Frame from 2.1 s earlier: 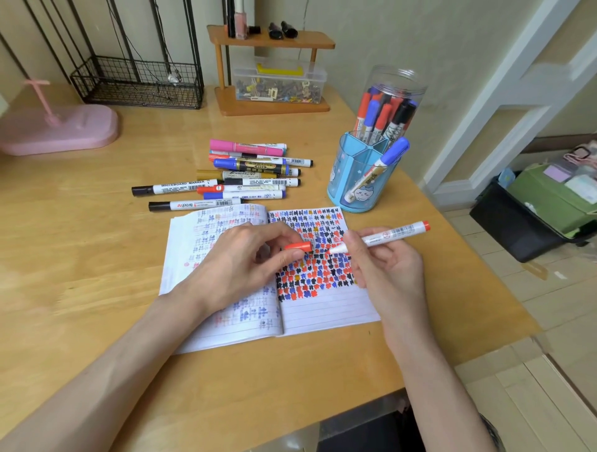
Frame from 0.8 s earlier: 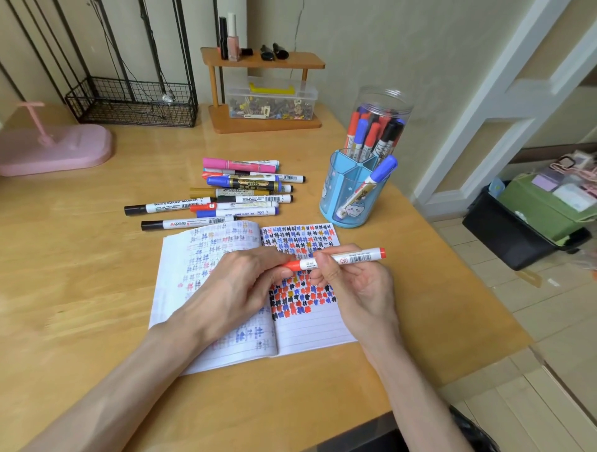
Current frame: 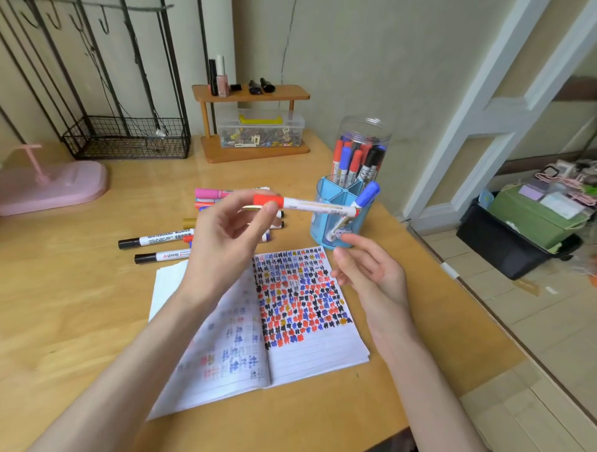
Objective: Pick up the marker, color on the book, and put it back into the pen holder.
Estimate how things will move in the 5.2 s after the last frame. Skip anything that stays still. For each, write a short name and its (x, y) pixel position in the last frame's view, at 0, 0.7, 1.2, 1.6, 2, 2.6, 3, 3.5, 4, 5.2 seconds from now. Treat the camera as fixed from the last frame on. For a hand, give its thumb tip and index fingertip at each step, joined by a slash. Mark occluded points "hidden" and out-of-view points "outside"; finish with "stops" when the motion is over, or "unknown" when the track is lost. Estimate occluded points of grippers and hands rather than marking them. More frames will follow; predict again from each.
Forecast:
white marker with red cap: (306, 205) (327, 180) (320, 192) stops
black whiteboard marker: (170, 255) (170, 255) (170, 255) (170, 255) (165, 260) (298, 282) (314, 291) (304, 282) (376, 274) (341, 309)
left hand: (276, 210)/(280, 205) (330, 170)/(331, 162) (274, 190)/(278, 172) (168, 268)/(178, 257) (153, 264)/(152, 251) (281, 285)/(280, 278) (294, 298)/(285, 315) (288, 294)/(281, 301) (262, 287)/(257, 308) (279, 297)/(281, 295)
right hand: (337, 251)/(339, 237) (340, 255)/(341, 244) (336, 258)/(339, 246) (331, 259)/(333, 247) (329, 260)/(331, 248) (308, 275)/(307, 266) (320, 272)/(316, 290) (304, 260)/(309, 290) (360, 255)/(362, 271) (325, 300)/(330, 317)

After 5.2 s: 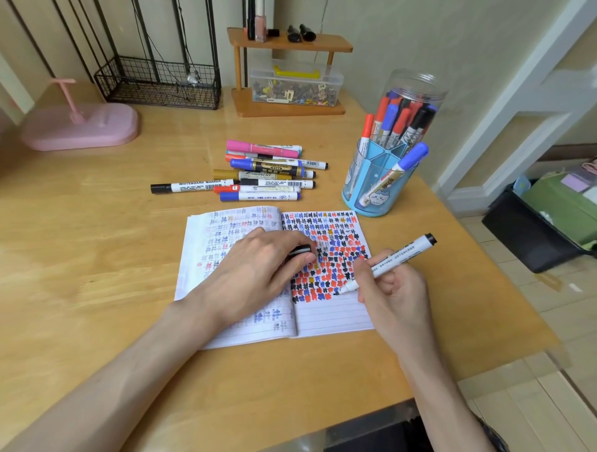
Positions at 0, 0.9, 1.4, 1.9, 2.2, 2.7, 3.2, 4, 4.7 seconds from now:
black whiteboard marker: (389, 264) (402, 261) (382, 231) (356, 239) (359, 240) (358, 244) (344, 194) (381, 107) (376, 135)
left hand: (312, 252)/(312, 252) (307, 253)/(318, 244) (310, 250)/(305, 240) (310, 246)/(307, 239) (308, 246)/(312, 238) (302, 246)/(308, 241) (310, 218)/(312, 212) (372, 89)/(370, 88) (390, 124)/(387, 103)
right hand: (357, 262)/(361, 278) (371, 254)/(372, 273) (356, 221)/(352, 230) (344, 237)/(332, 236) (353, 234)/(335, 234) (346, 240)/(332, 239) (369, 219)/(361, 208) (374, 223)/(376, 213) (371, 220)/(377, 209)

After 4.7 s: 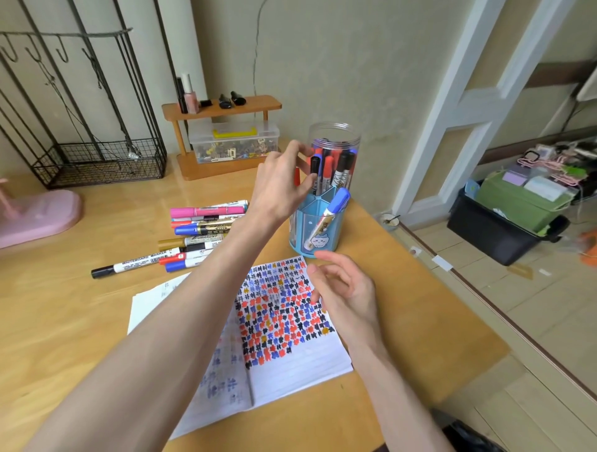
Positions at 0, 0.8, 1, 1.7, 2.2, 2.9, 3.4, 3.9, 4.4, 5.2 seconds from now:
white marker with blue cap: (188, 263) (198, 264) (199, 264) (290, 285) (298, 298) (289, 298) (291, 304) (296, 299) (293, 302) (291, 296)
left hand: (315, 173)/(307, 156) (174, 275)/(177, 261) (178, 272)/(171, 266) (275, 305)/(275, 293) (279, 317)/(265, 336) (273, 316)/(254, 337) (266, 316)/(258, 353) (282, 317)/(263, 334) (276, 313)/(272, 352) (280, 313)/(257, 323)
right hand: (310, 268)/(315, 255) (296, 278)/(300, 265) (294, 279)/(298, 266) (301, 271)/(296, 286) (294, 283)/(293, 310) (284, 280)/(281, 311) (287, 286)/(278, 310) (292, 278)/(294, 316) (292, 281)/(283, 310) (275, 277)/(290, 313)

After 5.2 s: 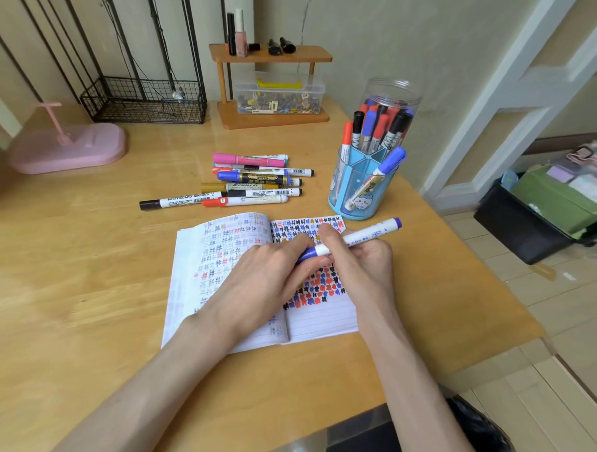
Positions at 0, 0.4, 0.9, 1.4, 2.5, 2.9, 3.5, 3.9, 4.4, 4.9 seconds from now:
white marker with blue cap: (350, 240) (362, 237) (341, 236) (239, 213) stops
red retractable marker: (244, 200) (244, 200) (244, 200) (245, 200) (348, 212) (356, 237) (363, 229) (370, 241) (371, 250) (373, 253)
left hand: (329, 259)/(303, 266) (327, 253)/(305, 282) (310, 243)/(311, 260) (215, 205)/(223, 193) (281, 206)/(285, 203) (290, 218)/(297, 218) (289, 222)/(296, 220) (289, 224)/(298, 222) (291, 227)/(299, 222) (293, 229)/(299, 224)
right hand: (322, 227)/(336, 262) (338, 234)/(361, 263) (331, 221)/(336, 256) (340, 229)/(334, 226) (333, 207)/(376, 153) (345, 220)/(365, 188) (363, 207)/(359, 184) (407, 189)/(382, 244) (400, 201)/(388, 250) (400, 203)/(392, 253)

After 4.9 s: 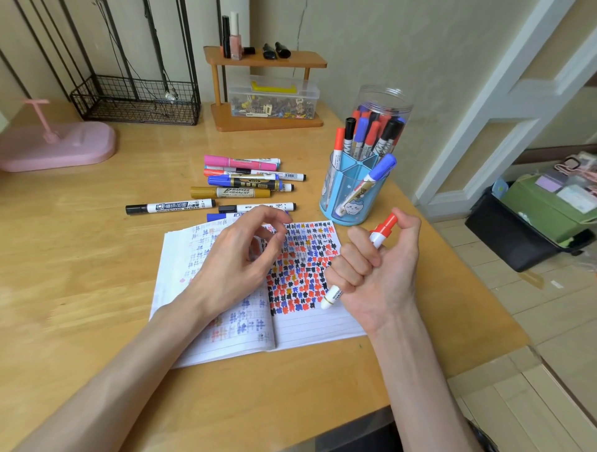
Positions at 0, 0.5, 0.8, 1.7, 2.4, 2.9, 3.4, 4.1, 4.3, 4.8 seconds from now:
red retractable marker: (360, 260) (359, 259) (377, 249) (370, 268) (364, 273) (363, 272) (360, 274) (365, 263) stops
left hand: (282, 233)/(288, 228) (281, 236)/(289, 229) (281, 240)/(291, 233) (281, 246)/(290, 242) (282, 259)/(290, 248) (289, 276)/(286, 254) (289, 275)/(286, 256) (289, 275)/(288, 251) (289, 275)/(287, 246) (287, 275)/(288, 230)
right hand: (388, 210)/(381, 260) (365, 205)/(347, 228) (384, 221)/(340, 233) (330, 267)/(346, 288) (328, 280)/(333, 288) (327, 280)/(333, 288) (324, 283)/(330, 291) (334, 276)/(401, 218) (333, 274)/(395, 218) (332, 273)/(391, 221)

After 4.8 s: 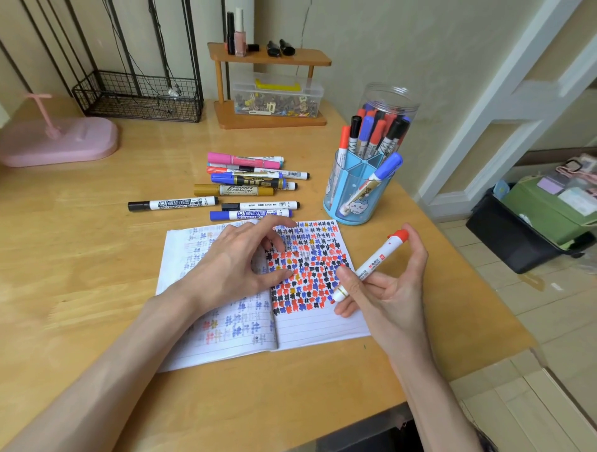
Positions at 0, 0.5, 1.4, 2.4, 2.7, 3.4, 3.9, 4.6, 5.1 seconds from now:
red retractable marker: (370, 265) (373, 271) (376, 260) (368, 121) (351, 152) (366, 175) stops
short white marker with black cap: (260, 205) (260, 205) (260, 205) (260, 205) (260, 205) (259, 206) (276, 196) (327, 236) (341, 235)
left hand: (291, 274)/(292, 228) (291, 274)/(292, 230) (291, 274)/(291, 234) (292, 273)/(294, 236) (291, 271)/(293, 236) (273, 244)/(277, 231) (251, 221)/(263, 200) (297, 254)/(292, 237) (301, 243)/(300, 261)
right hand: (337, 273)/(397, 220) (349, 274)/(393, 224) (344, 266)/(414, 212) (364, 111)/(381, 106) (339, 150)/(358, 153) (294, 204)/(282, 200) (295, 198)/(291, 189) (320, 221)/(313, 258) (331, 221)/(321, 246)

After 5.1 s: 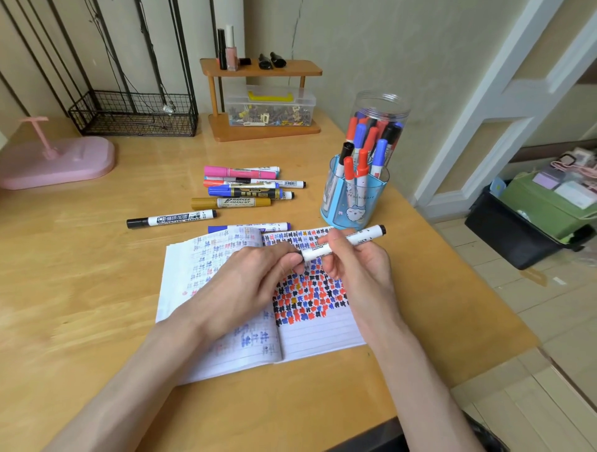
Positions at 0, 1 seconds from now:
short white marker with black cap: (340, 243) (371, 277)
left hand: (300, 254)/(299, 272) (300, 266)/(299, 259)
right hand: (329, 230)/(320, 256) (338, 284)/(342, 289)

